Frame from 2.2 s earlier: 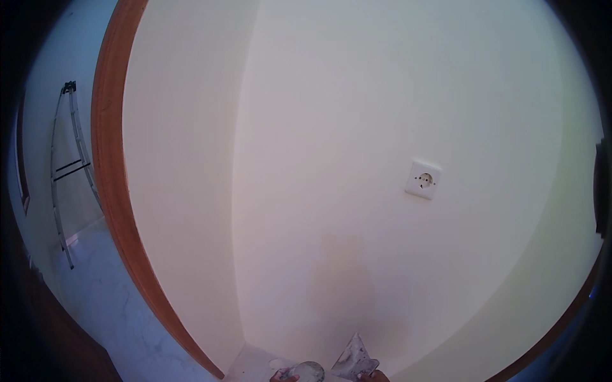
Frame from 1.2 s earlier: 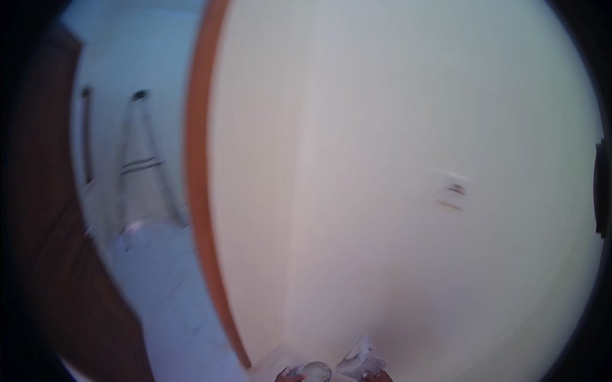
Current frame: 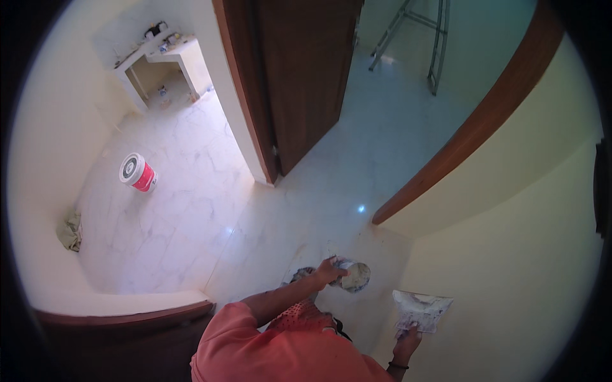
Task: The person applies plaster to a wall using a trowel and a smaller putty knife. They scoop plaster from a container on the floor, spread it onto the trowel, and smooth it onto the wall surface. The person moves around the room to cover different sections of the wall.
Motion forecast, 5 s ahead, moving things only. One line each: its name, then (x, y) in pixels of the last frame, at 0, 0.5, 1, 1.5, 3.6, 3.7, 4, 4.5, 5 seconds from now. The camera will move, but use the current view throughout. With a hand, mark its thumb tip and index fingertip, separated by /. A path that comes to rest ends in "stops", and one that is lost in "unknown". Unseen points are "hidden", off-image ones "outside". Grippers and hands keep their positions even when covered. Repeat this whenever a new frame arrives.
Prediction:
wide plaster-covered trowel: (420, 311) (449, 240) (421, 312) (388, 333) (196, 367) (196, 367) hidden hidden hidden
small round plaster container: (354, 277) (349, 284) (374, 297) (367, 314) (367, 314) (367, 314) hidden hidden hidden
small putty knife: (342, 264) (337, 260) (375, 275) (376, 293) hidden hidden hidden hidden hidden
left hand: (350, 274)/(346, 262) (347, 281)/(343, 272) (373, 294)/(374, 285) (368, 312)/(371, 297) (179, 319)/(175, 321) (185, 325)/(181, 328) (147, 283)/(148, 289) (146, 216)/(149, 222) (142, 181)/(144, 187)
right hand: (413, 325)/(413, 320) (400, 345)/(394, 346) (387, 353)/(381, 355) (375, 346)/(371, 345) (384, 373)/(392, 360) (384, 358)/(388, 341) (257, 266)/(266, 267) (214, 166)/(222, 167) (215, 107)/(219, 106)

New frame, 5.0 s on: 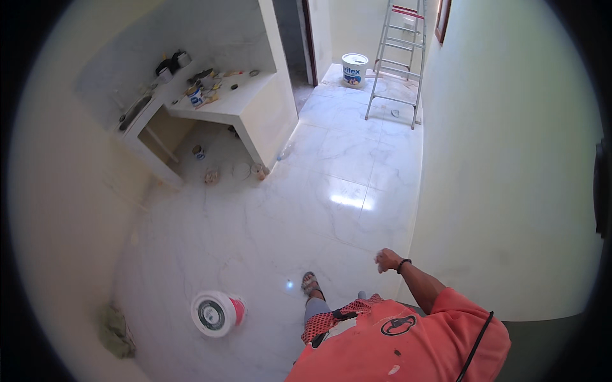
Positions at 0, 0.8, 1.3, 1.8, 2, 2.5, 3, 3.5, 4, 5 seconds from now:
folded sandpaper sheet: (395, 114) (395, 114) (395, 114) (395, 114) (395, 114) (395, 114) (391, 113) (394, 101) (404, 68) (436, 158)
left hand: (299, 354)/(300, 355) (271, 202)/(272, 206) (293, 149)/(292, 152) (354, 93)/(353, 96) (372, 99)/(370, 101) (379, 126)/(379, 125) (383, 125)/(382, 122) (386, 118)/(386, 119) (396, 95)/(394, 97) (421, 187)/(420, 195)
right hand: (379, 270)/(379, 265) (392, 198)/(395, 200) (403, 156)/(405, 161) (401, 157)/(398, 158) (405, 153)/(402, 155) (397, 150)/(394, 153) (389, 162)/(385, 165) (398, 125)/(399, 132) (396, 88)/(405, 89) (396, 202)/(397, 207)

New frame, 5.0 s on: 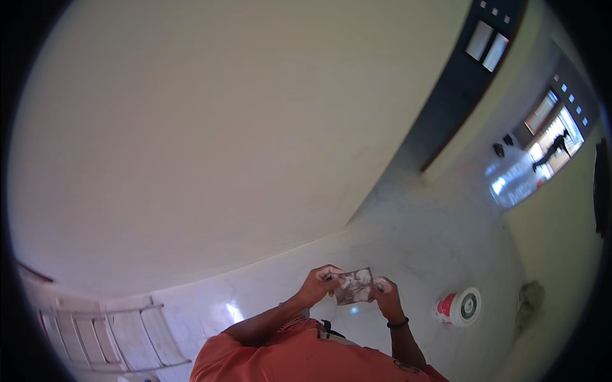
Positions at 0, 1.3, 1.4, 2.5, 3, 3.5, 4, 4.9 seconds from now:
folded sandpaper sheet: (353, 286) (444, 125) (442, 119) (366, 18) outside outside outside outside
left hand: (340, 281)/(343, 276) (430, 144)/(428, 147) (429, 139)/(427, 142) (348, 89)/(346, 89) (325, 81)/(323, 81) (318, 78)/(316, 78) (324, 72)/(321, 73) (327, 76)/(325, 77)
right hand: (368, 291)/(368, 288) (436, 147)/(430, 144) (435, 142)/(428, 140) (368, 28)/(364, 22) outside outside outside outside

